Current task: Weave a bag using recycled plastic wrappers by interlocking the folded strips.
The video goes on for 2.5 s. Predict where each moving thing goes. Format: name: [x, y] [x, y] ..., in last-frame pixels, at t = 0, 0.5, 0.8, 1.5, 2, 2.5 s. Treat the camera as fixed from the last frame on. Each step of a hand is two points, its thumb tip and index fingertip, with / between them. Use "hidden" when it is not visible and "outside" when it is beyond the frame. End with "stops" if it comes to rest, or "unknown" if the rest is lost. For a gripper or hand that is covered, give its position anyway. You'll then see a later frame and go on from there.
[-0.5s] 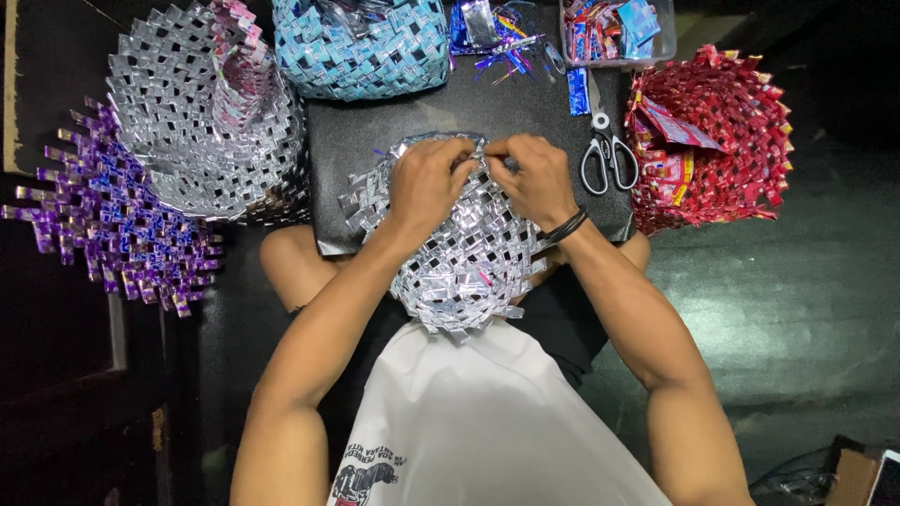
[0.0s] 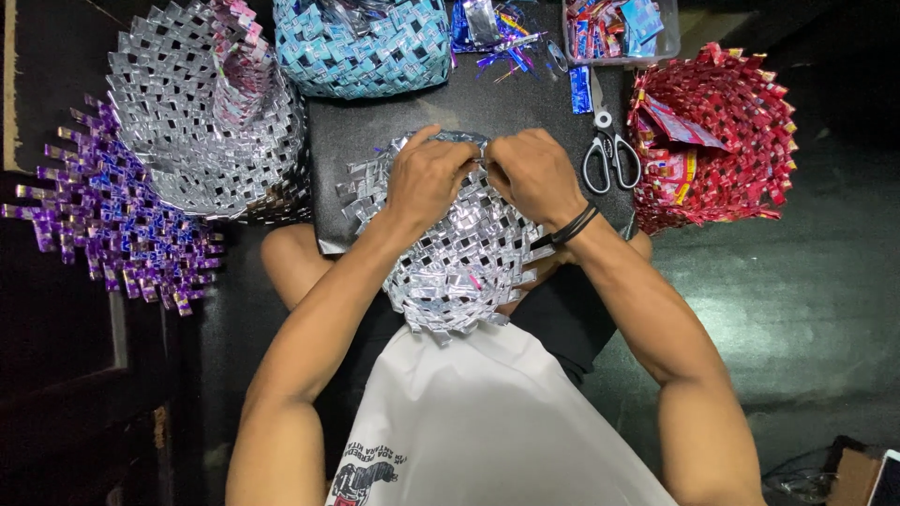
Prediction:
left hand: [471, 164]/[476, 159] [472, 159]/[473, 157] [474, 157]/[469, 157] [470, 155]/[466, 154] [467, 158]/[463, 153] [465, 161]/[462, 141]
right hand: [491, 164]/[494, 162] [485, 161]/[486, 156] [481, 161]/[483, 152] [479, 156]/[476, 149] [472, 154]/[474, 153] [478, 151]/[481, 154]

